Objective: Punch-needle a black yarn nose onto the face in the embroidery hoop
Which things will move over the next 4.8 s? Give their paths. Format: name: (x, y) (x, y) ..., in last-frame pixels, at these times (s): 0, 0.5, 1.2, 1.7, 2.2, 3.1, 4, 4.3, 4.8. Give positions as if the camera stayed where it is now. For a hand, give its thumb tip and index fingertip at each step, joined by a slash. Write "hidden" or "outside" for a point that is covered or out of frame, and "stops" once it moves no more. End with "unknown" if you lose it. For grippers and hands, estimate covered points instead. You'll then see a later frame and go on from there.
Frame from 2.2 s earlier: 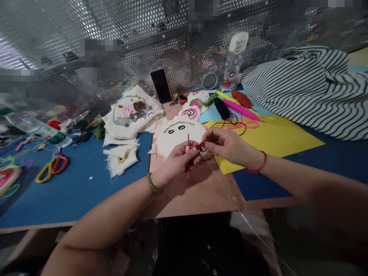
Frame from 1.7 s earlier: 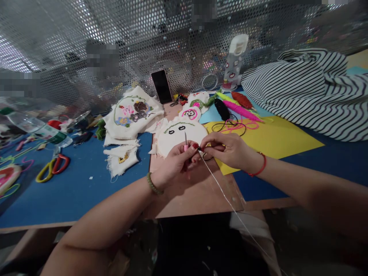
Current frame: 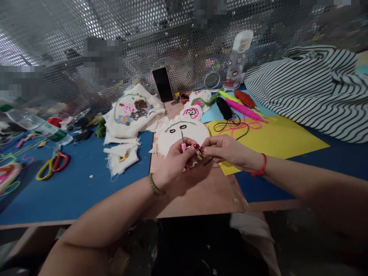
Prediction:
pink punch needle: (185, 150) (185, 150) (186, 150) (185, 151) (187, 151) (184, 151) (172, 145) stops
black yarn strand: (205, 158) (206, 160) (207, 160) (209, 161) (209, 161) (209, 162) (193, 144) stops
left hand: (203, 144)/(195, 149) (202, 143)/(197, 148) (203, 144)/(201, 149) (205, 146)/(198, 149) (205, 146)/(198, 149) (205, 145)/(197, 150) (182, 133)/(178, 140) (181, 133)/(179, 140) (179, 131)/(179, 137)
right hand: (197, 157)/(204, 154) (200, 152)/(205, 154) (201, 152)/(203, 153) (197, 153)/(207, 151) (196, 155)/(206, 152) (196, 156)/(205, 153) (195, 158)/(205, 164) (196, 159)/(206, 164) (197, 161)/(199, 160)

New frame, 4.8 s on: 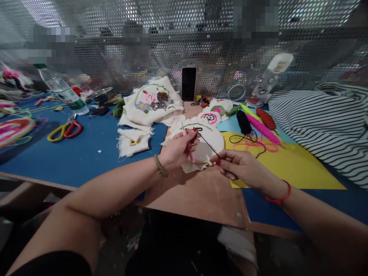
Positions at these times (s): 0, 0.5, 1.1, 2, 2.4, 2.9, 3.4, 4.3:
pink punch needle: (187, 143) (185, 141) (187, 140) (192, 136) (192, 136) (193, 132) (195, 131) (205, 140)
black yarn strand: (211, 148) (209, 146) (210, 142) (211, 154) (210, 154) (213, 153) (214, 149) (222, 161)
left hand: (197, 131)/(197, 136) (196, 128)/(194, 132) (190, 124)/(191, 125) (182, 118)/(189, 122) (189, 118)/(194, 122) (193, 119)/(195, 119) (192, 123)/(188, 119) (204, 134)/(203, 130)
right hand: (211, 163)/(210, 164) (217, 160)/(206, 147) (219, 157)/(210, 151) (214, 165)/(208, 160) (210, 165)/(213, 163) (213, 163)/(216, 163) (214, 160)/(219, 156) (214, 159)/(212, 143)

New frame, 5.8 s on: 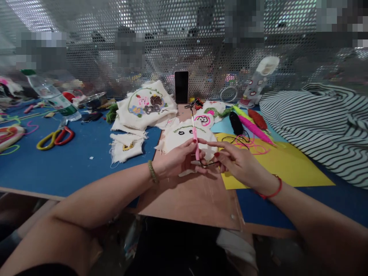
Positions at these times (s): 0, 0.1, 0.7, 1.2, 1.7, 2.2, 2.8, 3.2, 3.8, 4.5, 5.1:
pink punch needle: (196, 144) (199, 145) (211, 159) (212, 160) (210, 159) (208, 159) (208, 160) (205, 153) (207, 155) (209, 157) (212, 161)
black yarn strand: (210, 163) (214, 163) (223, 163) (226, 163) (225, 163) (226, 162) (225, 162) (223, 164) (226, 165) (226, 165) (231, 162)
thin wire needle threader: hidden (191, 183) (185, 187) (179, 191) (188, 187) hidden hidden hidden hidden hidden hidden
left hand: (200, 142)/(205, 145) (203, 143)/(208, 148) (218, 162)/(215, 167) (216, 162)/(217, 170) (217, 161)/(214, 168) (216, 160)/(210, 167) (215, 159)/(214, 169) (213, 151)/(212, 158) (213, 155)/(216, 161) (212, 153)/(223, 164) (219, 161)/(218, 169)
right hand: (213, 154)/(205, 144) (219, 145)/(214, 136) (235, 125)/(233, 127) (236, 124)/(235, 129) (238, 121)/(237, 129) (243, 120)/(239, 130) (267, 108)/(271, 116) (305, 107)/(304, 109) (259, 117)/(252, 115) (232, 132)/(228, 121) (238, 127)/(237, 132)

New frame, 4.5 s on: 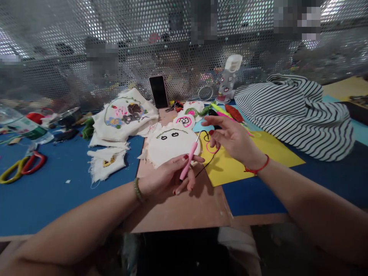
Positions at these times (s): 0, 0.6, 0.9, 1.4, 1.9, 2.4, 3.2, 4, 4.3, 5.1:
pink punch needle: (189, 160) (193, 164) (190, 163) (177, 150) (176, 150) (177, 151) (188, 161) (187, 161) (188, 162) (190, 162)
black yarn strand: (206, 165) (210, 161) (209, 163) (199, 163) (197, 174) (206, 181) (213, 189) (212, 193) (211, 192) (211, 189)
thin wire needle threader: hidden hidden hidden hidden hidden hidden hidden (282, 134) (274, 138) (244, 152)
left hand: (191, 156)/(204, 164) (198, 163)/(201, 171) (196, 161)/(201, 166) (177, 141)/(186, 143) (174, 143)/(184, 141) (178, 144)/(187, 144) (190, 157)/(197, 161) (189, 156)/(198, 157) (192, 160)/(195, 166) (195, 162)/(199, 166)
right hand: (207, 132)/(203, 122) (209, 127)/(213, 131) (207, 133)/(211, 135) (194, 149)/(192, 145) (203, 179)/(208, 185) (222, 195)/(225, 198) (243, 123)/(244, 118) (257, 106)/(258, 88) (240, 112)/(223, 125) (221, 138)/(211, 144)

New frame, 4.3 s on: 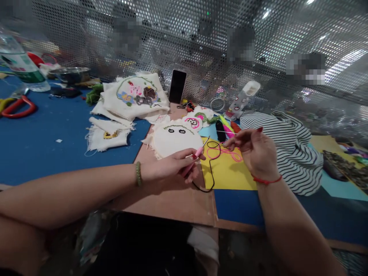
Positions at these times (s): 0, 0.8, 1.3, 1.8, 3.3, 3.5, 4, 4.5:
thin wire needle threader: (274, 160) (254, 163) hidden hidden (230, 145) (229, 144) (256, 159) (231, 143)
left hand: (199, 158)/(199, 163) (203, 159)/(203, 165) (199, 156)/(202, 159) (199, 156)/(203, 160) stops
right hand: (258, 129)/(237, 136) (236, 145)/(225, 148) (261, 145)/(241, 164) (258, 146)/(240, 166) (237, 154)/(221, 154) (235, 152)/(220, 154) (232, 149)/(219, 153) (240, 148)/(227, 154)

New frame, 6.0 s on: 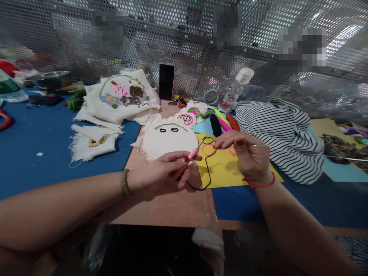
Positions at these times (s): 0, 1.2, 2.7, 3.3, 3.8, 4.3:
pink punch needle: (188, 159) (188, 159) (180, 161) stops
black yarn strand: (205, 188) (204, 181) (195, 170) stops
thin wire needle threader: (253, 146) (219, 138) hidden (239, 154) stops
left hand: (191, 159)/(199, 164) (195, 160)/(198, 153) (187, 151)/(194, 146) (190, 153)/(197, 148) (190, 153)/(197, 147) (190, 153)/(197, 150)
right hand: (236, 142)/(221, 152) (228, 135)/(218, 137) (220, 152)/(207, 156) (220, 151)/(207, 157) stops

